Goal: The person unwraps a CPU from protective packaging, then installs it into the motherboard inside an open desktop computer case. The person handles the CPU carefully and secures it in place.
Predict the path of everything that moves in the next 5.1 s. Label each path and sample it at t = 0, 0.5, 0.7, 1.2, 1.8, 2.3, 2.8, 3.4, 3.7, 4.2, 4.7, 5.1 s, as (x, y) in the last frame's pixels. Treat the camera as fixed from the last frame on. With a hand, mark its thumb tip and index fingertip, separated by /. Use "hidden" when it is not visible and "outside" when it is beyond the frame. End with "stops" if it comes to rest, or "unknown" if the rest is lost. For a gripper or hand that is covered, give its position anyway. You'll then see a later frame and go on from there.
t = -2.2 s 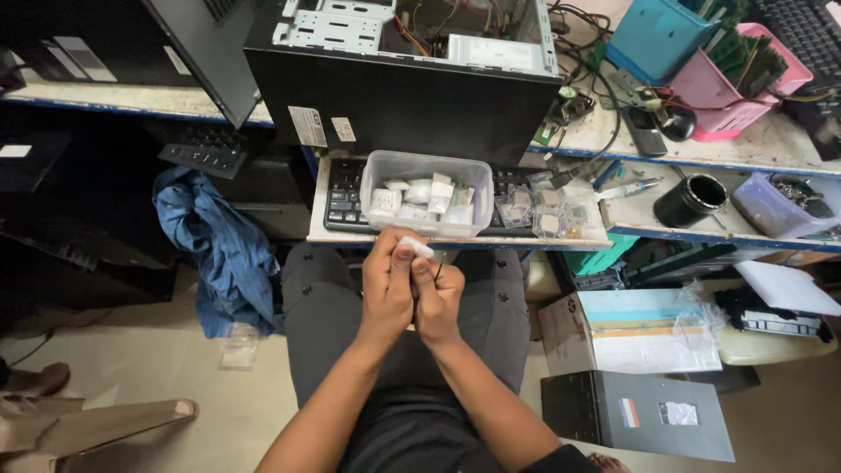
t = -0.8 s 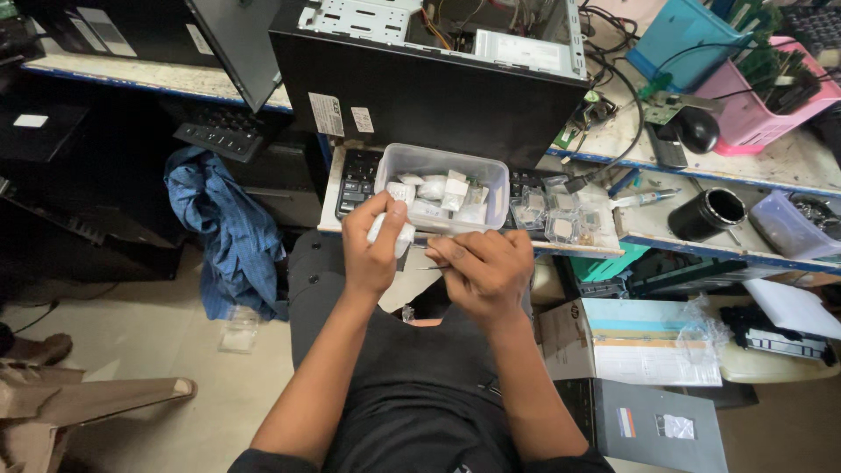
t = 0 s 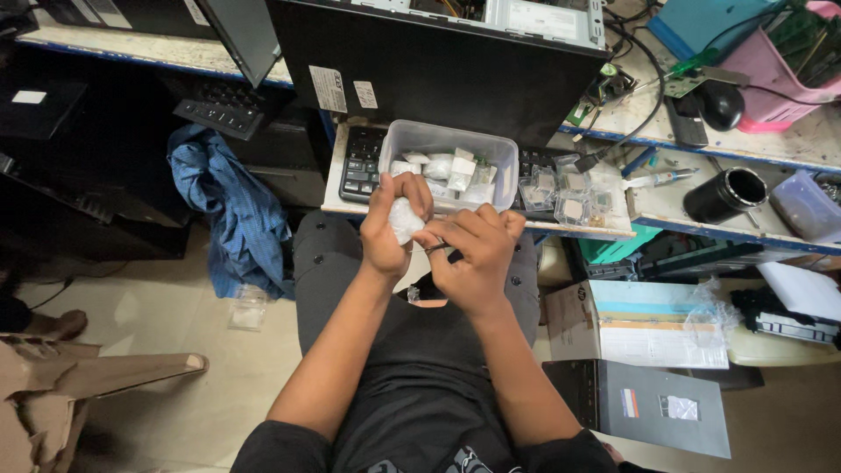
white wrapped CPU packet: (405, 221) (400, 226) (404, 233) (419, 240) (392, 231) (378, 225) (382, 229) (399, 222) (412, 231) (385, 213) (384, 213) (389, 218)
thin black metal tweezers: (443, 246) (435, 248) (439, 248) (443, 259) (455, 259) (426, 246) (425, 247) (434, 234) (429, 234) (420, 234) (417, 227) (420, 226)
left hand: (380, 176)/(414, 216) (387, 173)/(401, 220) (394, 177)/(405, 225) (402, 194)/(441, 222) (362, 174)/(382, 222) (334, 180)/(375, 221) (351, 179)/(379, 223) (420, 206)/(416, 196) (406, 188)/(411, 224) (343, 179)/(385, 212) (362, 172)/(384, 211) (384, 183)/(386, 211)
right hand: (417, 235)/(425, 234) (409, 241)/(417, 240) (406, 251)/(426, 248) (402, 262)/(433, 265) (412, 242)/(446, 268) (407, 238)/(414, 243) (402, 237)/(405, 238) (414, 225)/(416, 232) (439, 226)/(434, 251) (406, 228)/(414, 231) (402, 221)/(407, 222) (401, 218)/(407, 233)

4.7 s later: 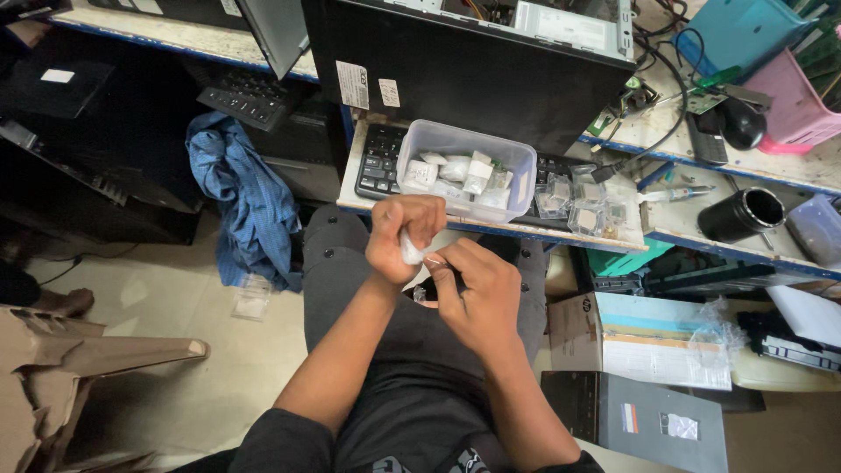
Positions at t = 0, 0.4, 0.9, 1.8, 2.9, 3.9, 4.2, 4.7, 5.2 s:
white wrapped CPU packet: (411, 250) (414, 252) (407, 246) (376, 232) (392, 234) (382, 214) (367, 225) (386, 224) (432, 207)
thin black metal tweezers: (445, 267) (446, 261) (432, 257) (418, 247) (417, 251) (438, 271) (419, 244) (418, 247) (447, 252)
left hand: (391, 206)/(410, 246) (412, 216)/(410, 243) (382, 202)/(396, 239) (329, 191)/(376, 226) (357, 193)/(386, 228) (365, 194)/(366, 213) (321, 184)/(367, 218) (325, 207)/(386, 201) (446, 229)/(415, 204)
right hand: (430, 259)/(435, 260) (427, 252)/(431, 267) (399, 262)/(422, 269) (376, 259)/(422, 252) (383, 243)/(412, 244) (393, 239)/(436, 268) (398, 237)/(405, 238) (395, 238)/(402, 218) (432, 224)/(445, 207)

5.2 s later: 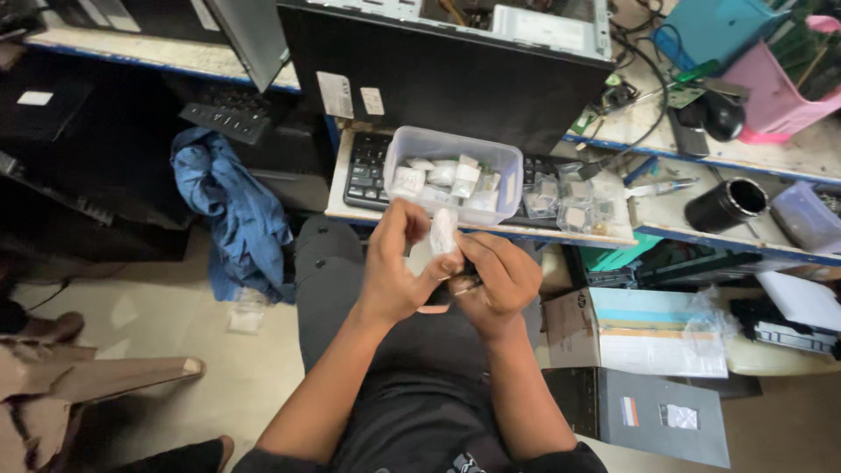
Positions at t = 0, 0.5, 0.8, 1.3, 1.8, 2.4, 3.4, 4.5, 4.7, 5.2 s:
white wrapped CPU packet: (443, 234) (452, 242) (455, 239) (450, 255) (448, 240) (433, 253) (440, 257) (419, 267) (422, 269) (436, 280)
thin black metal tweezers: (463, 284) (463, 301) (484, 281) (505, 263) (495, 275) (465, 271) (474, 275) (450, 296) (449, 293) (465, 294)
left hand: (463, 261)/(423, 230) (443, 256)/(436, 249) (446, 261)/(440, 270) (440, 277)/(442, 295) (455, 272)/(448, 275) (437, 285)/(418, 293) (433, 243)/(413, 236) (404, 245)/(394, 233) (410, 248)/(401, 235) (427, 261)/(411, 252)
right hand: (443, 252)/(457, 233) (453, 253)/(463, 253) (465, 244)/(475, 245) (465, 245)/(465, 251) (469, 251)/(471, 264) (451, 279)/(449, 301) (451, 275)/(442, 293) (435, 293)/(441, 330) (435, 290)/(442, 328) (446, 289)/(441, 324)

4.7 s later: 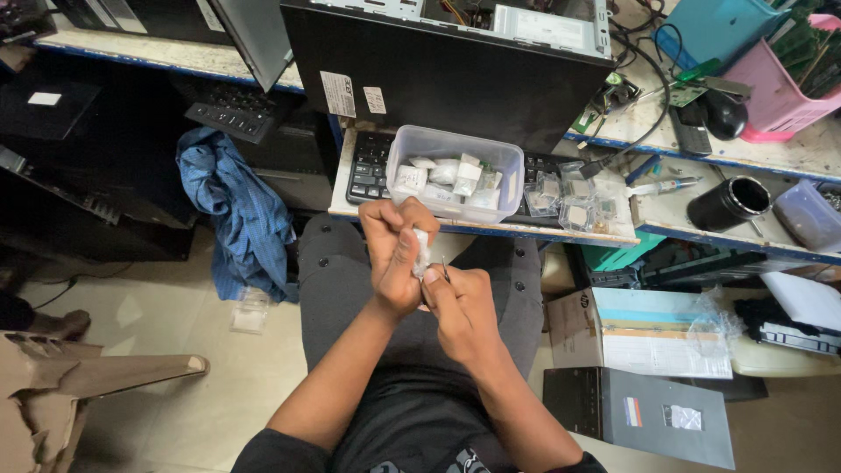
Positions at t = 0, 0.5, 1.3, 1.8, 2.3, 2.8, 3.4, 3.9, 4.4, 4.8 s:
white wrapped CPU packet: (420, 252) (434, 262) (440, 263) (447, 275) (441, 291) (440, 283) (440, 274) (392, 281) (399, 256) (412, 256)
thin black metal tweezers: (445, 275) (460, 276) (465, 277) (466, 290) (473, 297) (465, 296) (468, 295) (457, 287) (444, 277) (440, 289)
left hand: (410, 232)/(403, 222) (425, 245)/(411, 237) (426, 237)/(405, 237) (450, 252)/(454, 250) (436, 252)/(436, 287) (441, 234)/(433, 280) (430, 229)/(433, 273) (363, 249)/(395, 275) (368, 202)/(395, 212) (392, 214)/(420, 232)
right hand: (432, 272)/(439, 306) (443, 271)/(438, 303) (446, 280)/(441, 308) (450, 288)/(442, 315) (451, 299)/(442, 324) (450, 292)/(439, 305) (447, 294)/(447, 318) (590, 251)/(572, 285) (418, 271)/(421, 256) (424, 276)/(429, 263)

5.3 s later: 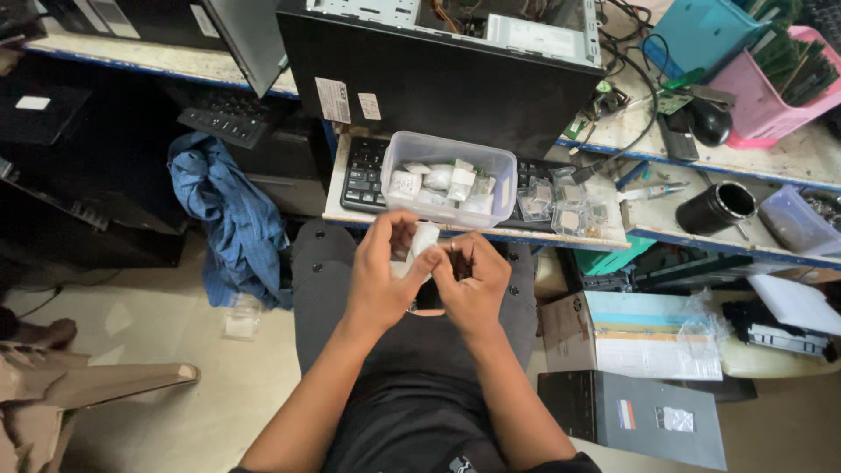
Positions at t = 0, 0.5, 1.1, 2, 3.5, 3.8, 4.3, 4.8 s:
white wrapped CPU packet: (423, 242) (406, 258) (427, 253) (419, 253) (438, 259) (462, 260) (457, 254) (434, 267)
thin black metal tweezers: (457, 256) (475, 277) (455, 271) (449, 271) (457, 274) (440, 294) (489, 257) (471, 272)
left hand: (433, 247)/(415, 225) (404, 254)/(425, 243) (428, 259)/(438, 224) (418, 263)/(426, 227) (420, 273)/(433, 245) (404, 305)/(430, 282) (468, 277)/(468, 220) (423, 247)/(438, 255)
right hand: (435, 250)/(443, 253) (472, 245)/(469, 253) (435, 255)/(442, 264) (426, 260)/(435, 252) (443, 266)/(450, 273) (476, 253)/(472, 248) (471, 249)/(466, 261) (441, 271)/(466, 287)

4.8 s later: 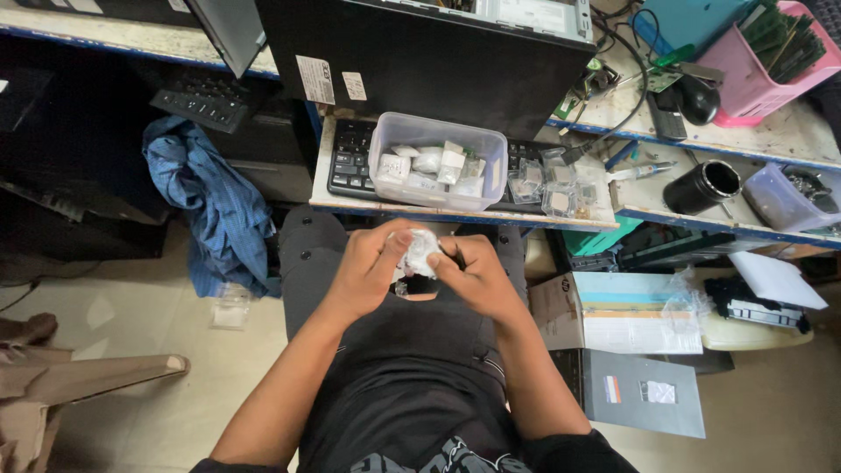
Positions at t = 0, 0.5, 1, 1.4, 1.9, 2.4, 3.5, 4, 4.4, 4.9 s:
white wrapped CPU packet: (419, 252) (434, 267) (422, 261) (413, 272) (411, 259) (408, 230) (437, 231) (448, 242) (426, 244) (408, 237)
thin black metal tweezers: (456, 256) (472, 264) (558, 219) (617, 187) (644, 124) (611, 114) stops
left hand: (408, 232)/(423, 240) (419, 247)/(433, 261) (428, 276)/(433, 246) (415, 263)/(420, 252) (408, 247)/(406, 244) (404, 219)/(396, 220) (433, 244)/(429, 239) (440, 248)/(430, 274) (412, 238)/(414, 251) (388, 226)/(392, 215)
right hand: (427, 256)/(452, 271) (455, 275)/(468, 287) (483, 212)/(474, 218) (605, 177)/(605, 177) (656, 133)/(660, 130) (603, 142)/(617, 138) (440, 223)/(435, 217) (459, 217)/(442, 234) (436, 232)/(425, 234) (399, 239)/(399, 247)

